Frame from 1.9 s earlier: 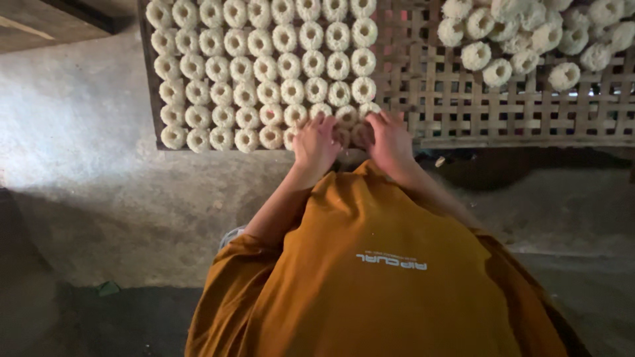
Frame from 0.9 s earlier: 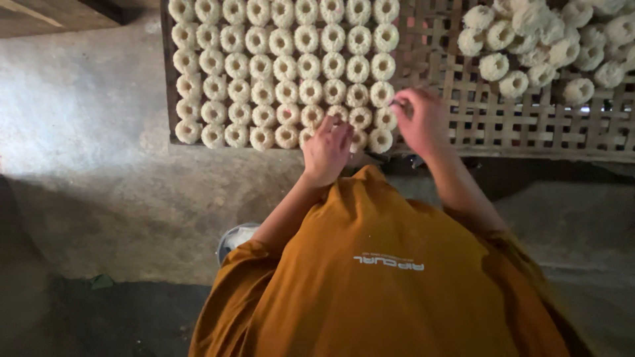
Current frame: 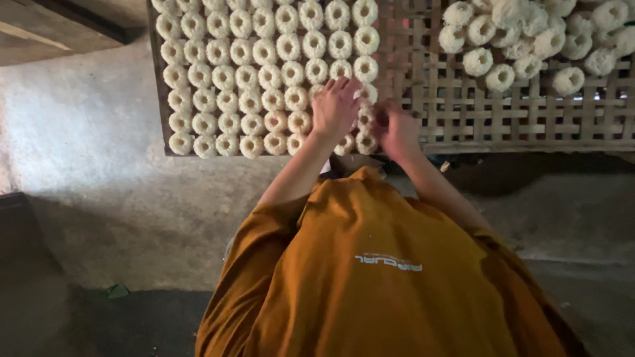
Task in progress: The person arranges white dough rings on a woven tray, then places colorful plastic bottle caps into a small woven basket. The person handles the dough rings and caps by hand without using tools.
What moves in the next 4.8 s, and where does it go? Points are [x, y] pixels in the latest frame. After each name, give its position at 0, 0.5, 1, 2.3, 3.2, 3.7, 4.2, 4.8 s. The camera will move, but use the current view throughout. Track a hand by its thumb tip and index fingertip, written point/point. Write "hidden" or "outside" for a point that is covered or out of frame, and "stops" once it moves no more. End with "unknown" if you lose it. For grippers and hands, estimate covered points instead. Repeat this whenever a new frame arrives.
left hand: [359, 102]/[357, 91] [344, 140]/[349, 133] [392, 90]/[397, 78] outside outside outside outside outside
right hand: [372, 125]/[377, 111] [393, 118]/[390, 107] outside outside outside outside outside outside

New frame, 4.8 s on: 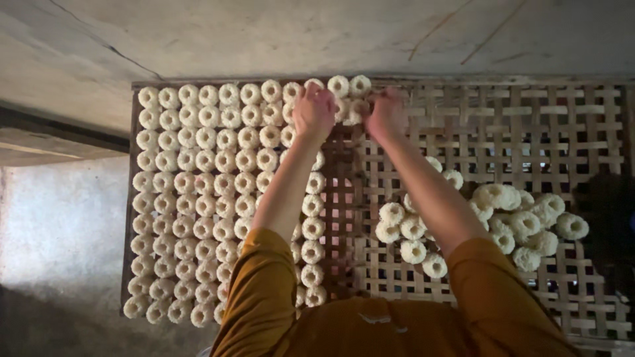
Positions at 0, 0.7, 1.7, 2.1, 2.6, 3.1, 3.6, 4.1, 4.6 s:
white dough ring: hidden hidden hidden hidden [356, 147] [334, 135] stops
white dough ring: hidden hidden hidden [432, 162] [389, 139] [354, 134] stops
white dough ring: hidden hidden hidden hidden hidden hidden hidden [453, 181] [427, 157]
left hand: [332, 100]/[330, 97] [343, 97]/[345, 79] [365, 151]/[366, 137] [427, 180]/[417, 169] [355, 148]/[349, 132] [335, 131]/[330, 123] [341, 132]/[339, 107] [421, 196]/[417, 184] [378, 172]/[368, 159]
right hand: [361, 105]/[370, 97] [374, 88]/[370, 82] [401, 111]/[395, 105] [443, 162]/[426, 152] [398, 139]/[405, 125] [360, 129]/[366, 123] [362, 108]/[359, 98] [452, 180]/[452, 166] [429, 151]/[441, 139]

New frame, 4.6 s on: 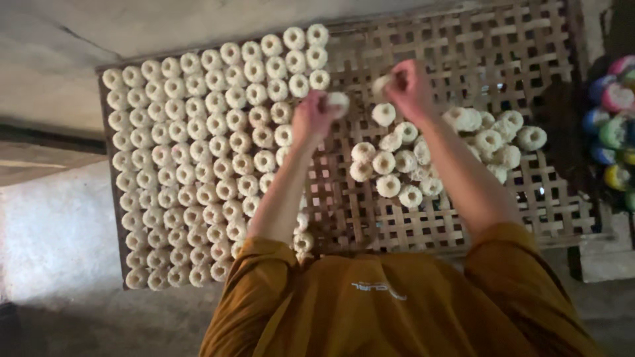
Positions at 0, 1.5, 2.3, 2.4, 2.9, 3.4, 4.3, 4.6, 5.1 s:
white dough ring: [336, 103] [305, 108] stops
white dough ring: [383, 87] [326, 103] stops
white dough ring: [363, 153] [360, 148] [308, 130] stops
white dough ring: [384, 114] [385, 106] [328, 126] stops
white dough ring: [361, 171] [361, 171] [361, 171] [361, 171] [363, 175] [314, 153] [309, 151] stops
white dough ring: hidden hidden [392, 141] [391, 140] [386, 134] [334, 148] stops
white dough ring: hidden hidden hidden hidden [384, 161] [384, 161] [384, 161] [385, 160] [319, 176]
white dough ring: hidden hidden [406, 134] [406, 134] [406, 134] [406, 134] [406, 134] [407, 130] [335, 175]
left hand: [341, 110]/[330, 101] [358, 147]/[348, 140] [301, 123]/[297, 120] [305, 125]/[304, 123] [364, 173]/[355, 158] [308, 156]/[304, 147] [355, 154]/[353, 149] [382, 163]/[378, 152] [316, 180]/[308, 170]
right hand: [387, 85]/[396, 72] [382, 110]/[387, 95] [328, 124]/[335, 115] [343, 118]/[347, 108] [389, 137]/[384, 132] [337, 146]/[338, 134] [400, 123]/[395, 111] [409, 128]/[411, 120] [337, 171]/[340, 162]

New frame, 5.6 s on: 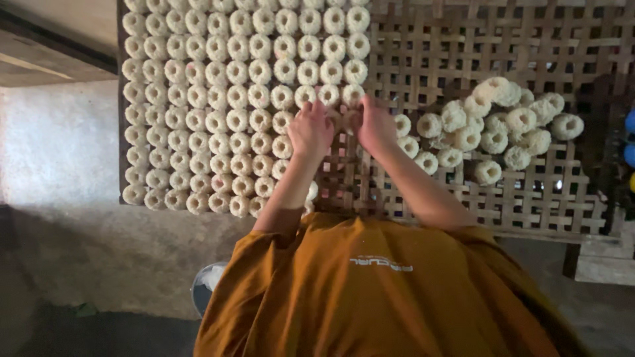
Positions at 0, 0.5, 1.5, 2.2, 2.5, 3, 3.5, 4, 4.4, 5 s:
white dough ring: [400, 125] [398, 132] [351, 148] stops
white dough ring: [407, 147] [407, 147] hidden hidden hidden hidden [389, 175] [332, 172] stops
white dough ring: [430, 125] [430, 125] [430, 125] [430, 125] [430, 125] [430, 133] [432, 127] [364, 169] [349, 169] [350, 168]
left hand: [327, 119]/[320, 101] [389, 153]/[385, 143] [324, 146]/[318, 140] [327, 124]/[324, 114] [324, 119]/[320, 111] [408, 164]/[404, 151] [387, 181]/[378, 164] [327, 175]/[318, 150] [324, 173]/[316, 156] [412, 149]/[404, 138]
right hand: [352, 115]/[360, 106] [404, 128]/[402, 118] [349, 145]/[361, 138] [355, 116]/[360, 109] [351, 118]/[356, 110] [433, 134]/[437, 126] [436, 133]/[445, 119] [368, 167]/[376, 154] [349, 170]/[358, 162] [462, 178]/[458, 163]

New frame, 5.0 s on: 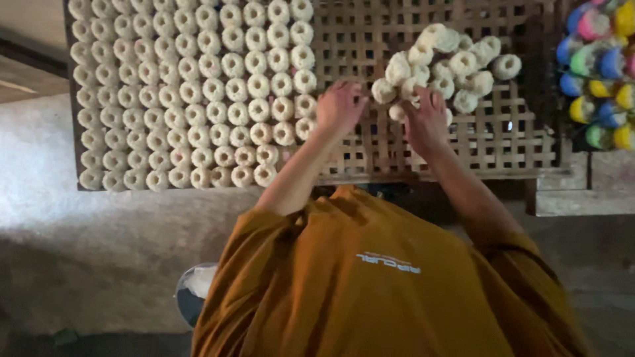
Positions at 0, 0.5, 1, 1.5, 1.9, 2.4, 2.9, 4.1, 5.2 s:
white dough ring: hidden [353, 129] [341, 137] [287, 153] stops
white dough ring: [400, 112] [400, 136] [369, 127] [333, 150] [308, 152] stops
white dough ring: hidden [395, 78] [395, 78] [395, 78] [395, 78] [395, 78] [403, 62] [290, 176] [293, 176]
white dough ring: [440, 120] [440, 120] [440, 120] [440, 120] [440, 120] [440, 120] [429, 135] [311, 174] [312, 173]
left hand: [362, 99]/[354, 90] [354, 135]/[353, 116] [340, 142]/[335, 119] [284, 153]/[276, 145] [283, 155]/[276, 145] [309, 137]/[307, 130] [412, 88]/[422, 75] [287, 174]/[280, 174] [383, 100]/[381, 71]
right hand: [410, 118]/[403, 103] [408, 131]/[414, 121] [375, 123]/[377, 112] [337, 142]/[339, 133] [311, 148]/[316, 141] [383, 121]/[385, 113] [437, 136]/[443, 128] [312, 167]/[317, 163] [412, 64]/[391, 52]

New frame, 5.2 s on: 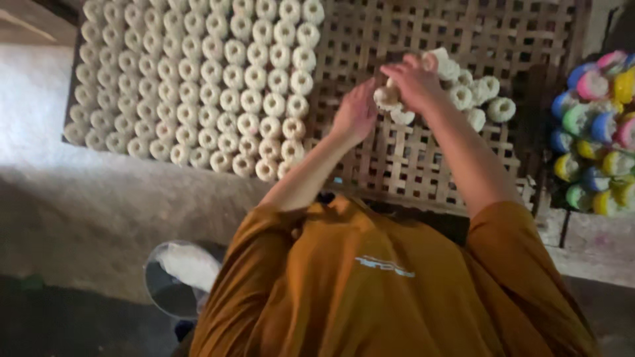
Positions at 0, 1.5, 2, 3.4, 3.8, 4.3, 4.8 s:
white dough ring: [384, 97] outside outside outside outside outside outside
white dough ring: [395, 81] outside outside outside outside outside outside
left hand: [369, 113]/[371, 84] outside outside outside outside outside [376, 20]/[379, 16]
right hand: [407, 84]/[388, 68] outside outside outside outside outside [413, 17]/[410, 2]

